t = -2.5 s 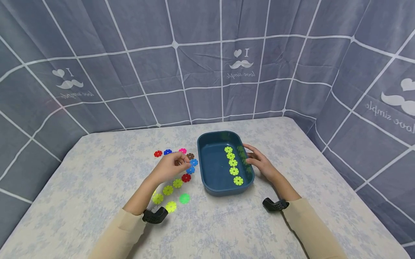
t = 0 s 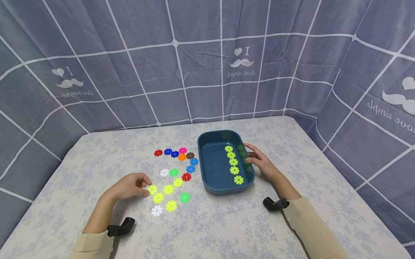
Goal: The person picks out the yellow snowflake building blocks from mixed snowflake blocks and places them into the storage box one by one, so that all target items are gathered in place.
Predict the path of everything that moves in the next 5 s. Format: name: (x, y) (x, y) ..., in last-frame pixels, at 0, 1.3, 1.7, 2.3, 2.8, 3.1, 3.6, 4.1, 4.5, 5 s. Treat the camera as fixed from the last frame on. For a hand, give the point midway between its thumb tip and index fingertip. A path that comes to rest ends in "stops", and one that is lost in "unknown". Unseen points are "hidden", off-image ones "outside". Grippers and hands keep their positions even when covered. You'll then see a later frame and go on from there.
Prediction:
yellow snowflake block: (152, 189) (149, 185) (157, 174) (170, 163) (182, 157) (188, 153) (199, 150) (209, 149) (214, 147) (221, 144)
left hand: (148, 191) (147, 184) (155, 173) (167, 162) (177, 156) (184, 152) (196, 149) (206, 148) (211, 145) (218, 142)

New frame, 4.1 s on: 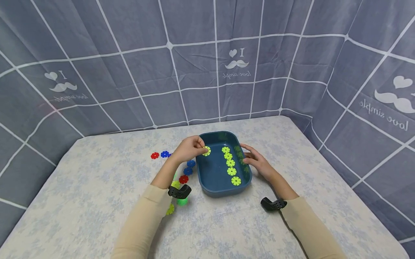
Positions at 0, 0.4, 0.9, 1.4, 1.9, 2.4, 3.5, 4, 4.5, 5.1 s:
yellow snowflake block: (206, 151) (210, 148) (217, 145) (222, 145) (221, 147) (219, 149) (217, 151) stops
left hand: (203, 149) (208, 146) (215, 144) (219, 143) (219, 146) (217, 147) (213, 151) (212, 148) (215, 144) (212, 141)

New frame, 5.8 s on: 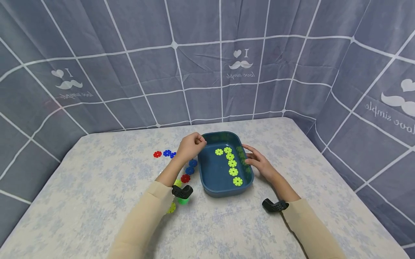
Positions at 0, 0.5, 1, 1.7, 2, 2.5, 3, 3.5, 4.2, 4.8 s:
yellow snowflake block: (156, 199) (156, 199) (156, 199) (156, 199) (156, 199) (156, 199) (156, 199) (158, 198) (157, 192) (156, 189)
left hand: (203, 143) (190, 148) (177, 156) (164, 168) (159, 175) (156, 186) (154, 199) (154, 199) (152, 192) (152, 188)

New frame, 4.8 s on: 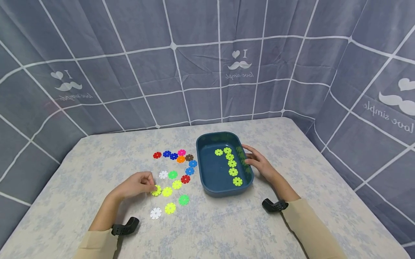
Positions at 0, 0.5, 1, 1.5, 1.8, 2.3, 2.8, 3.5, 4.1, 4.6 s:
yellow snowflake block: (156, 190) (162, 182) (171, 175) (179, 168) (184, 164) (192, 157) (200, 148) (214, 146) (219, 145) (225, 145)
left hand: (152, 189) (158, 180) (167, 173) (175, 166) (180, 161) (189, 155) (197, 146) (211, 144) (216, 142) (221, 142)

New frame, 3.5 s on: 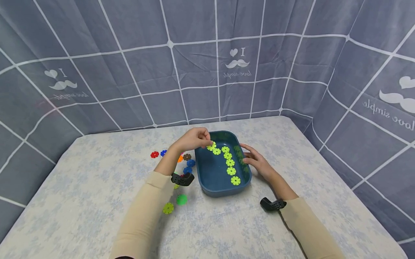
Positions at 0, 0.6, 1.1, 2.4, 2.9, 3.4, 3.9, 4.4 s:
yellow snowflake block: (211, 145) (217, 144) (222, 145) (220, 159) stops
left hand: (208, 143) (214, 142) (219, 142) (219, 157) (215, 156) (214, 154) (216, 155) (217, 156)

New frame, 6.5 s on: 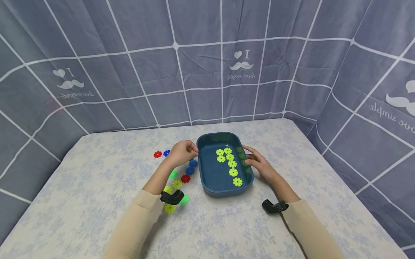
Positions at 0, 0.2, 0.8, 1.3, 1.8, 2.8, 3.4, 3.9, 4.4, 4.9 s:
yellow snowflake block: (168, 190) (168, 190) (168, 190) (168, 190) (168, 190) (168, 190) (167, 190) (166, 188) (172, 178) (180, 171)
left hand: (195, 154) (190, 157) (178, 167) (170, 176) (165, 183) (166, 191) (166, 188) (165, 185) (170, 176) (178, 169)

